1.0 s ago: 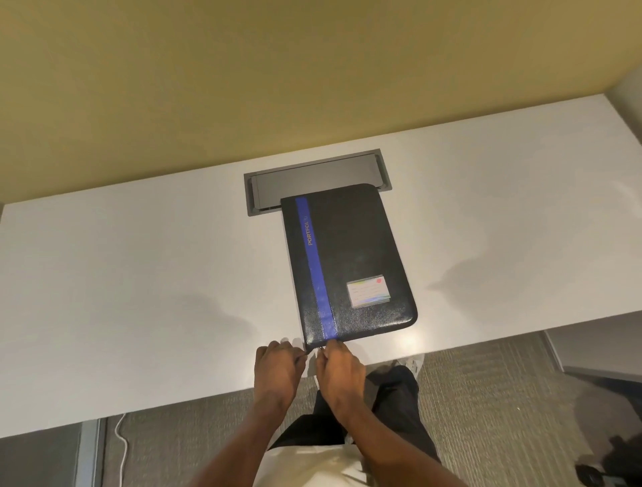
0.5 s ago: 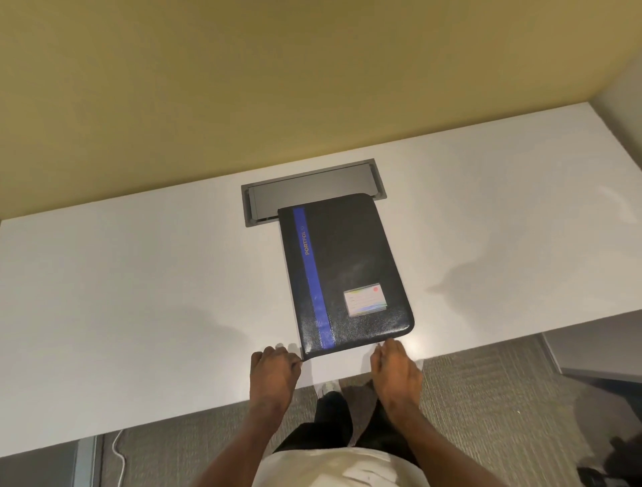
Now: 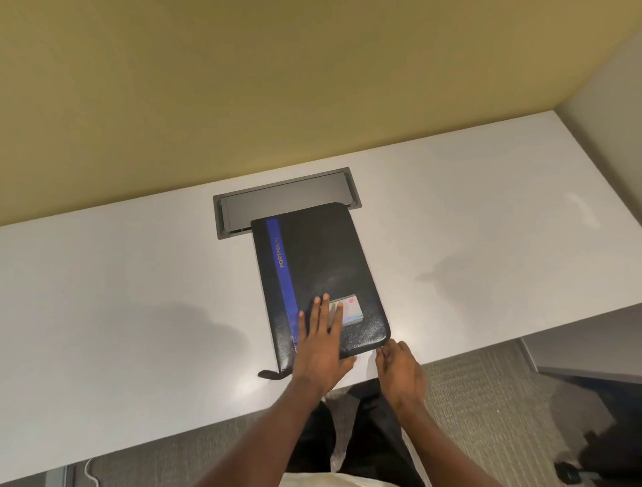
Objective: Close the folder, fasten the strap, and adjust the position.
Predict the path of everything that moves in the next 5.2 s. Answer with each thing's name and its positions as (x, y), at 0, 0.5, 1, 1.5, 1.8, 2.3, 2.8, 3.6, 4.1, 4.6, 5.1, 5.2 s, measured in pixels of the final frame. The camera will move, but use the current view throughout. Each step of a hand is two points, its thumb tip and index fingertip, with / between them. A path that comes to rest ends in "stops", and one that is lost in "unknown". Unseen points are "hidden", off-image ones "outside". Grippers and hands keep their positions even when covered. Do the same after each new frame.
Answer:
left hand: (355, 354)/(336, 304) (370, 353)/(359, 295) (370, 348)/(361, 294) (371, 358)/(359, 307) (362, 304)/(348, 270) (319, 215)/(302, 199) (317, 213)/(306, 202) (317, 211)/(309, 205) (327, 219)/(319, 210) unknown
right hand: (383, 352)/(385, 360) (391, 346)/(394, 351) (387, 287)/(390, 290) (369, 242)/(371, 242) (366, 239)/(374, 241) (367, 244)/(370, 247) (357, 218)/(361, 220) (316, 201)/(314, 198) (311, 205)/(309, 203) (273, 212)/(266, 218) (286, 203)/(284, 185) (301, 208)/(304, 188)

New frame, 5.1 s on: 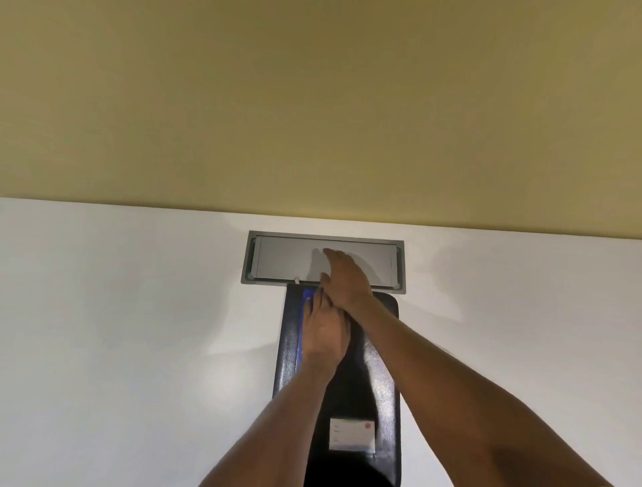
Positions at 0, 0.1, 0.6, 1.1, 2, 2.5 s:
black portfolio folder with blue stripe: (339, 380) (339, 380) (339, 384) (336, 382) (264, 308) (260, 311)
left hand: (344, 311)/(332, 286) (332, 319)/(323, 288) (296, 380)/(281, 350) (297, 373)/(288, 373) (223, 301)/(216, 304) (227, 308)/(219, 304)
right hand: (324, 273)/(327, 249) (339, 286)/(348, 261) (376, 386)/(399, 360) (372, 406)/(384, 385) (300, 319)/(312, 307) (291, 326)/(310, 313)

